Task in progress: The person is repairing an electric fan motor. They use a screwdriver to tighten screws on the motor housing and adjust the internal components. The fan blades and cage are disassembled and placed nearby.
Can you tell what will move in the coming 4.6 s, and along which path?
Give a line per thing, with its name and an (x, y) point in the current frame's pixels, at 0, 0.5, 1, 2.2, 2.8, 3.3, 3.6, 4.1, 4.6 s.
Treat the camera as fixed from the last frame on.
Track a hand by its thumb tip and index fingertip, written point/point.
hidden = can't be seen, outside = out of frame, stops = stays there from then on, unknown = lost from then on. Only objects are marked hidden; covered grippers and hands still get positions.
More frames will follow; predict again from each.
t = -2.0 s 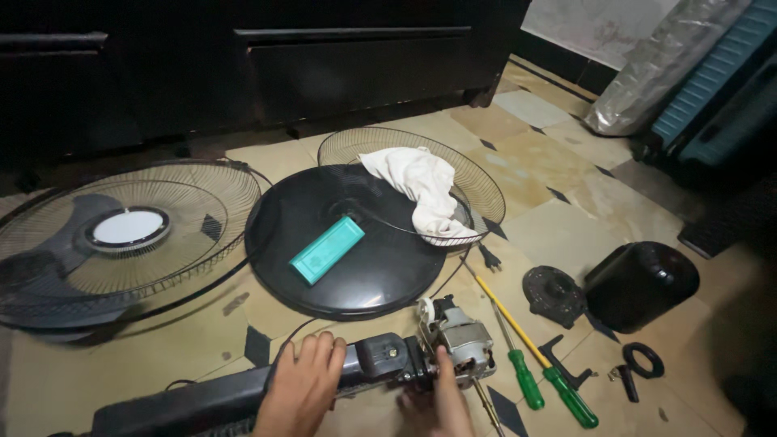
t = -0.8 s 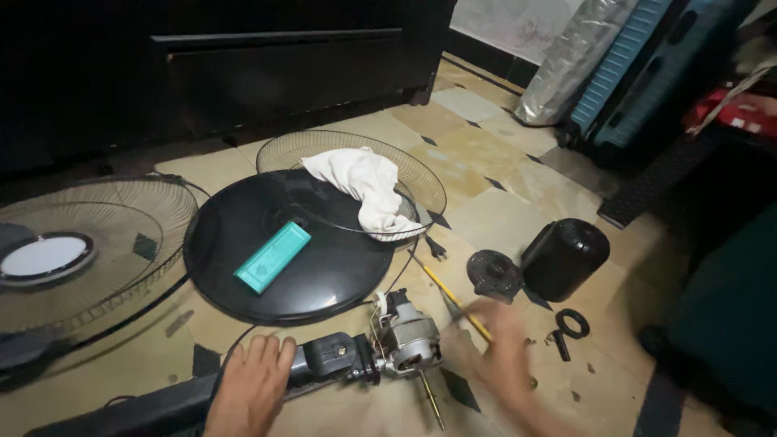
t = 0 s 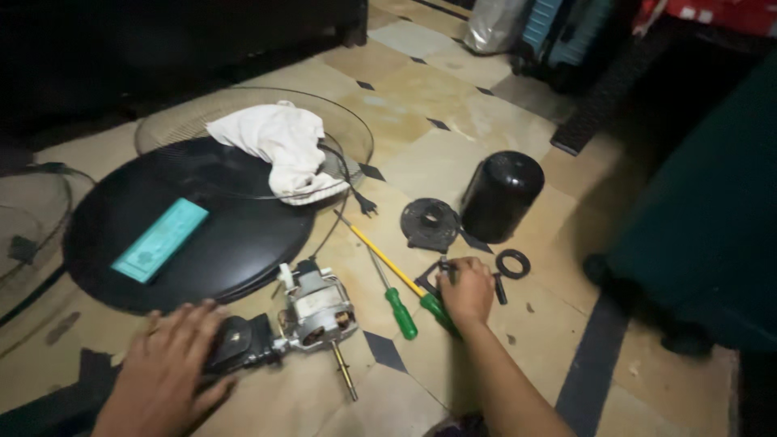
long green screwdriver with yellow shaft: (419, 291) (419, 291) (419, 291) (419, 291) (395, 280) (403, 231) (373, 207) (142, 258) (129, 272)
short green screwdriver with steel shaft: (393, 299) (393, 299) (373, 273) (392, 296) (378, 313) stops
black fan stand with motor: (91, 395) (97, 404) (84, 406) outside outside outside outside outside outside
left hand: (238, 378)/(217, 305) (239, 374)/(202, 321) (240, 369)/(205, 315) (235, 379)/(198, 332) (238, 377)/(202, 329) (240, 377)/(205, 325) (242, 377)/(203, 332) (239, 381)/(198, 341) (238, 381)/(195, 344)
right hand: (440, 277)/(450, 265) (449, 266)/(454, 257) (368, 309)/(379, 293) (395, 309)/(373, 293) (407, 284)/(418, 272) (405, 235)/(396, 224) (369, 199)/(378, 198) (213, 205)/(234, 243) (200, 217)/(226, 256)

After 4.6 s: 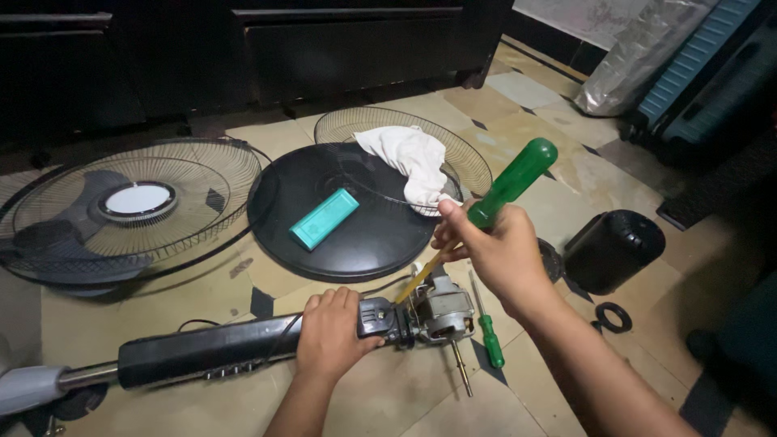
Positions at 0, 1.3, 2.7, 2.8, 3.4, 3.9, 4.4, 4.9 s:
long green screwdriver with yellow shaft: (474, 222) (462, 221) (410, 200) (417, 196) (434, 205) (418, 201) (405, 187) (427, 187)
left hand: (381, 343)/(356, 304) (380, 342)/(357, 304) (414, 261)/(411, 255) (414, 255)/(418, 255) (422, 253)/(423, 249) (423, 241)/(399, 238) (410, 230)/(398, 219) (413, 238)/(395, 232)
right hand: (443, 205)/(444, 237) (429, 204)/(432, 237) (375, 204)/(388, 234) (380, 206)/(391, 203) (457, 96)/(474, 142) (402, 83)/(394, 81) (384, 126)/(421, 119) (418, 146)/(419, 128)

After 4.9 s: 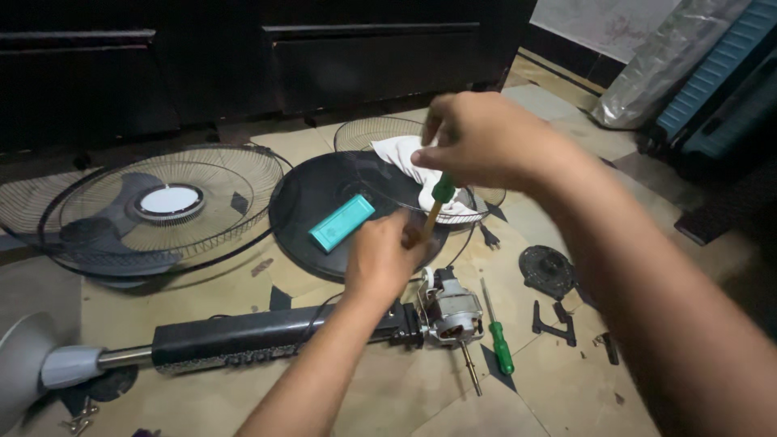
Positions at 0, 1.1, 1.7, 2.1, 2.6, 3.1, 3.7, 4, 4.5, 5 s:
long green screwdriver with yellow shaft: (441, 198) (420, 195) (416, 196) (430, 198) (409, 194) (418, 195) (460, 222) (489, 204) (599, 232) (568, 228)
left hand: (426, 246)/(410, 239) (420, 257)/(402, 244) (417, 264)/(401, 252) (420, 272)/(401, 261) (414, 271)/(402, 269) (414, 280)/(400, 268) (416, 306)/(392, 274) (386, 355)/(378, 287) (386, 345)/(377, 301) (385, 347)/(379, 306)
right hand: (432, 159)/(434, 142) (434, 142)/(415, 135) (436, 141)/(414, 130) (423, 145)/(428, 123) (427, 153)/(420, 121) (417, 136)/(408, 99) (464, 199)/(460, 175) (513, 193)/(504, 187) (636, 226)/(635, 215) (602, 213)/(605, 207)

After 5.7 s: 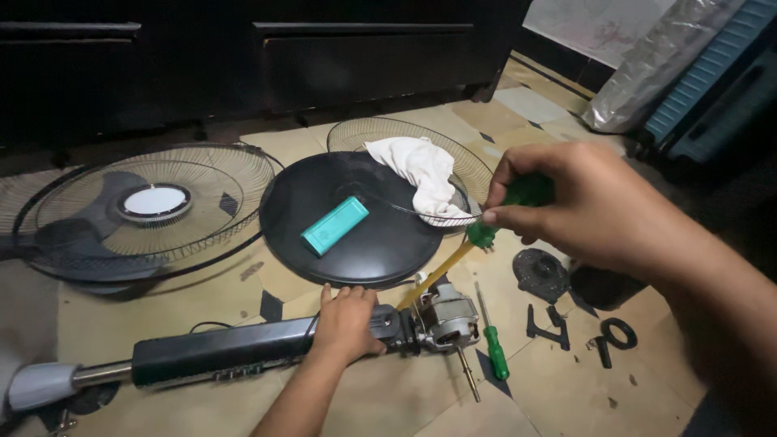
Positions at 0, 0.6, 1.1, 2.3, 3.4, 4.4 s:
long green screwdriver with yellow shaft: (477, 238) (466, 236) (451, 238) (431, 206) (422, 194) (409, 188)
left hand: (379, 354)/(371, 302) (378, 354)/(370, 302) (379, 351)/(371, 299) (436, 248)/(414, 233) (426, 237)/(415, 214) (409, 248)/(399, 228)
right hand: (485, 221)/(497, 212) (470, 219)/(486, 211) (459, 220)/(462, 199) (424, 67)/(422, 78) (427, 140)/(409, 119) (425, 116)/(425, 85)

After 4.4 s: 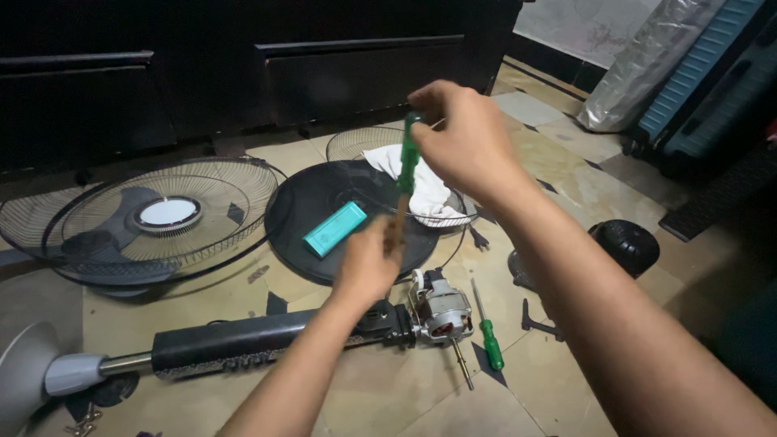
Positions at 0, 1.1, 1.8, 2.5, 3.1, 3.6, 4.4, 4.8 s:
long green screwdriver with yellow shaft: (404, 189) (401, 191) (391, 200) (430, 170) (542, 236) (523, 235) (537, 245) (545, 205)
left hand: (407, 245)/(397, 227) (391, 270)/(396, 256) (398, 276)/(387, 269) (406, 270)/(398, 262) (379, 345)/(371, 312) (382, 344)/(375, 310) (385, 348)/(386, 303) (385, 348)/(383, 304)
right hand: (414, 123)/(414, 96) (402, 137)/(416, 105) (385, 157)/(370, 112) (446, 137)/(438, 117) (548, 222)/(533, 213) (534, 227)/(531, 197) (553, 247)/(557, 216) (577, 198)/(589, 159)

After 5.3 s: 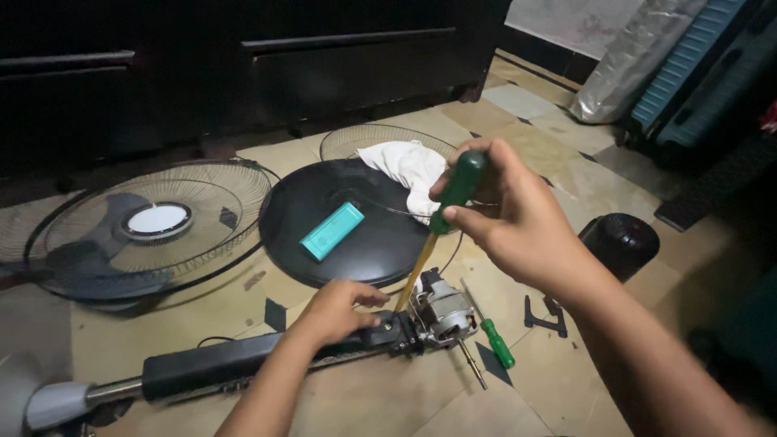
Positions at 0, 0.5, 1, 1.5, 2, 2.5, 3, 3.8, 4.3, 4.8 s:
long green screwdriver with yellow shaft: (438, 228) (425, 229) (423, 227) (427, 223) (424, 213) (427, 214) (421, 215) (399, 215) (437, 188) (411, 229)
left hand: (380, 324)/(386, 298) (389, 308)/(395, 296) (390, 310)/(395, 296) (393, 306)/(390, 295) (410, 280)/(401, 267) (415, 265)/(413, 252) (426, 267)/(394, 259) (425, 261)/(394, 256) (428, 269)/(413, 255) (414, 278)/(406, 263)
right hand: (448, 213)/(453, 164) (432, 211)/(435, 166) (436, 211)/(434, 163) (421, 163)/(432, 142) (417, 145)/(419, 133) (432, 164)/(387, 118) (402, 167)/(409, 156) (392, 175)/(421, 160) (409, 161)/(431, 146) (407, 185)/(440, 160)

